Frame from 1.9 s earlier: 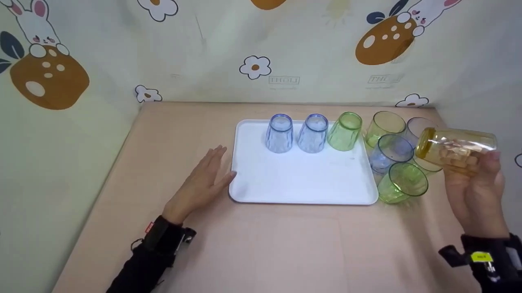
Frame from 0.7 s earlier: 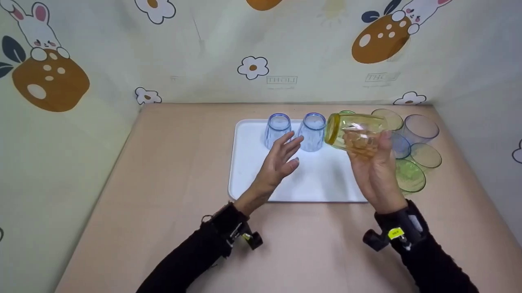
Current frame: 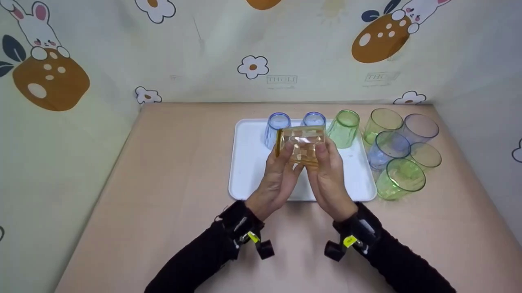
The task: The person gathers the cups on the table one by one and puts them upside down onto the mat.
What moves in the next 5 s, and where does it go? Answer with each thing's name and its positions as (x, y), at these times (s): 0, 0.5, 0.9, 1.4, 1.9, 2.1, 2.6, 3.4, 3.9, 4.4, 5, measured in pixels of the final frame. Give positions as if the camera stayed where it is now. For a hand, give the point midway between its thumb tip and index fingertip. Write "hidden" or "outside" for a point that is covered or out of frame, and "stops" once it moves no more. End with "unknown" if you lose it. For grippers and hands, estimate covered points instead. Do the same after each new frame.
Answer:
yellow plastic cup: (301, 145) (300, 150) (288, 148) (261, 151) (247, 148) (246, 148) (248, 147) (251, 146) (251, 142) (251, 138) (250, 131)
left hand: (287, 137) (287, 140) (275, 142) (252, 144) (242, 143) (242, 142) (247, 142) (251, 140) (250, 137) (249, 132) (250, 126)
right hand: (314, 137) (311, 142) (319, 143) (344, 145) (352, 147) (352, 148) (352, 151) (354, 151) (358, 151) (366, 149) (388, 147)

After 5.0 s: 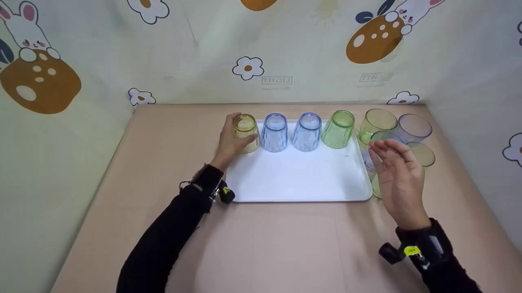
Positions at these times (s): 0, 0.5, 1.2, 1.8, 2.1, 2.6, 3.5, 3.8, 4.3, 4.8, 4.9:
large green plastic cup: (377, 186) (377, 186) (377, 186) (392, 177) (393, 177) (398, 174) (382, 158) (378, 153) (352, 148) (315, 147) (312, 148)
left hand: (246, 127) (236, 123) (216, 139) (226, 156) (231, 164) unknown
right hand: (384, 147) (402, 150) (397, 165) (391, 173) (391, 174) (395, 171) (396, 153) (387, 148) (358, 144) (323, 137) (318, 138)

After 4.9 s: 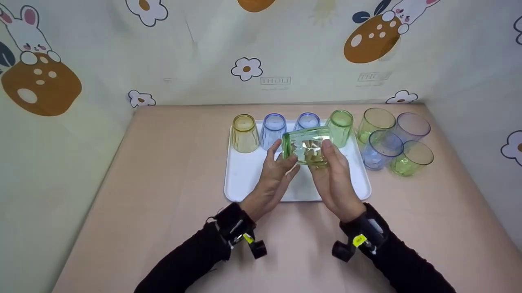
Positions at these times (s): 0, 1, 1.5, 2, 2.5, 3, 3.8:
large green plastic cup: (308, 146) (295, 153) (294, 155) (272, 147) (256, 144) (250, 144) (243, 155)
left hand: (283, 148) (290, 149) (287, 149) (264, 143) (251, 141) (249, 141) (243, 150)
right hand: (317, 138) (304, 148) (308, 149) (334, 145) (343, 148) (349, 149) (355, 150)

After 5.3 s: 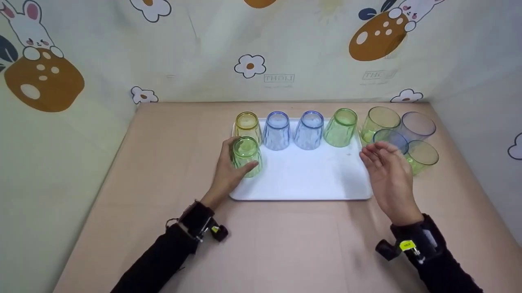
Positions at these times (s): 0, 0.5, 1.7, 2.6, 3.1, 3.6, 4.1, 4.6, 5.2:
small green plastic cup: (421, 157) (421, 157) (421, 157) (422, 158) (442, 147) (423, 143) (416, 138) (392, 134) (369, 134)
left hand: (245, 152) (245, 152) (230, 152) (232, 157) (239, 160) (250, 162) (256, 163) (256, 156) (265, 151)
right hand: (376, 148) (413, 144) (410, 151) (422, 154) (443, 145) (428, 142) (416, 138) (397, 133) (368, 133)

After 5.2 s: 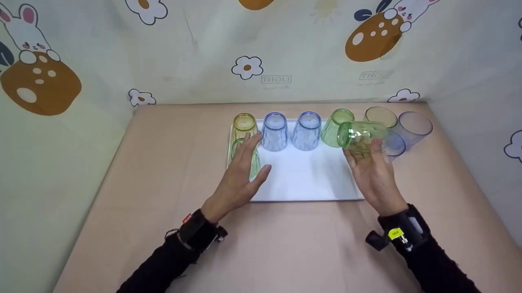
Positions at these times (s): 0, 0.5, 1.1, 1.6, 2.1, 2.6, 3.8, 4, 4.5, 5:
small green plastic cup: (362, 136) (343, 134) (319, 136) (306, 142) (301, 145) (294, 144) (286, 154) (285, 155) (283, 156) (281, 157)
left hand: (263, 152) (266, 142) (285, 136) (289, 135) (294, 136) (291, 135) (293, 150) (292, 151) stops
right hand: (365, 133) (345, 133) (321, 135) (310, 143) (306, 145) (319, 145) (340, 150) (340, 151) (345, 153) (362, 147)

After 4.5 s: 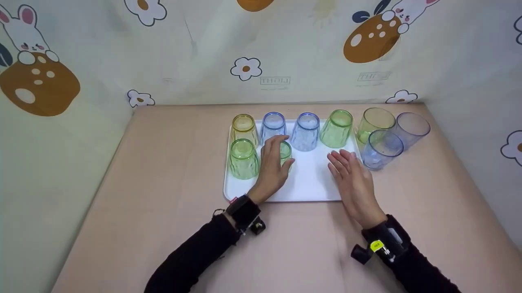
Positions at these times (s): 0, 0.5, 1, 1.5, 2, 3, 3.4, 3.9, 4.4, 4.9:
blue plastic cup: (382, 150) (382, 150) (382, 150) (382, 150) (382, 150) (384, 151) (390, 150) (389, 144) (388, 137) (388, 132)
left hand: (287, 151) (289, 148) (275, 147) (245, 143) (227, 145) (220, 154) unknown
right hand: (343, 154) (361, 147) (384, 142) (395, 144) (388, 148) (382, 150) (388, 149) (386, 145) (387, 139) (394, 133)

